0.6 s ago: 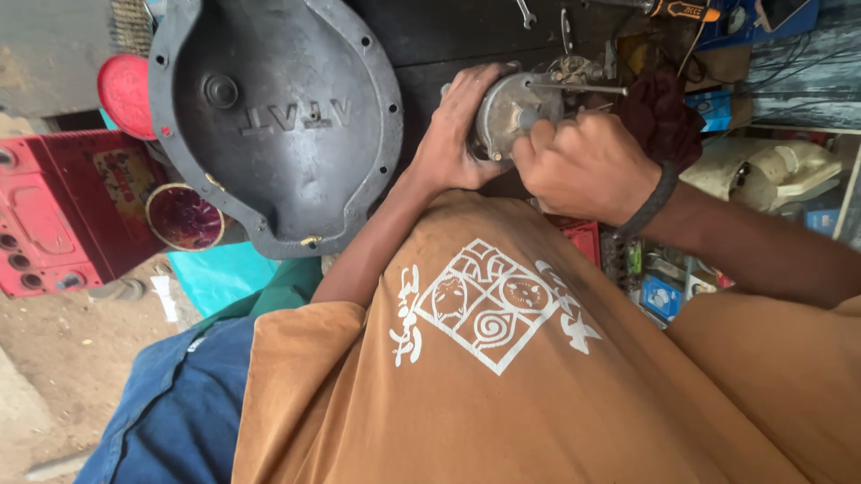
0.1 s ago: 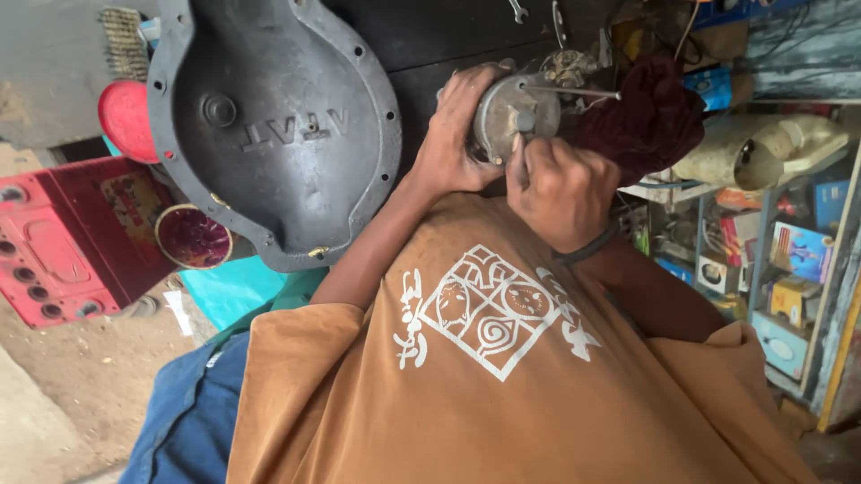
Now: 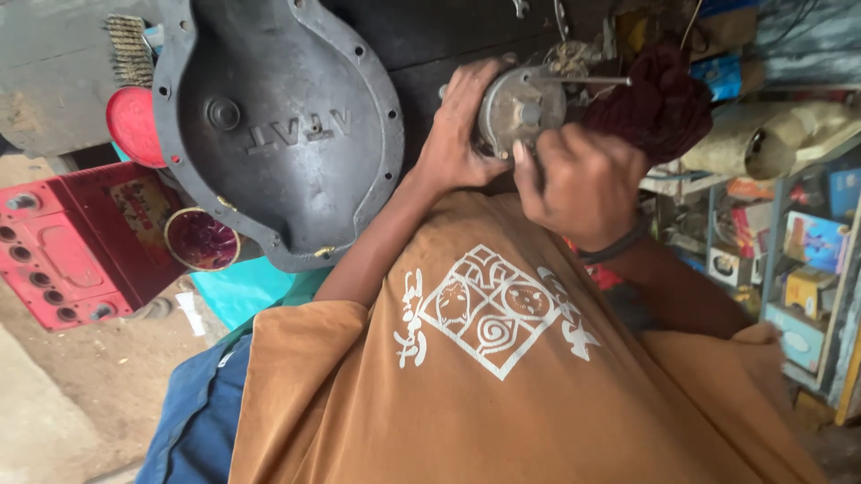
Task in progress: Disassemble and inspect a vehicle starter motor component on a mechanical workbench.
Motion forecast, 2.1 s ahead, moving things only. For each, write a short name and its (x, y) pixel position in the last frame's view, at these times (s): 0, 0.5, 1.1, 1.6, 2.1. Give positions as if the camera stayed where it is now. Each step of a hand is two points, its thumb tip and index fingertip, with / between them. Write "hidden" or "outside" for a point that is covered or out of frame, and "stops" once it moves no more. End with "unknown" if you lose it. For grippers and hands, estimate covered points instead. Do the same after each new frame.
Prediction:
long through bolt: (579, 79) (579, 79) (579, 79) (540, 93) (535, 71)
small metal wrench: (534, 161) (536, 177) (575, 140) (544, 268) (546, 266)
left hand: (517, 148)/(494, 63) (516, 156)/(500, 65) (515, 179)/(506, 62) (512, 122)/(527, 97) (485, 140)/(498, 103)
right hand: (527, 144)/(548, 156) (529, 159)/(553, 154) (579, 144)/(583, 139) (541, 285)/(541, 281) (541, 276)/(535, 271)

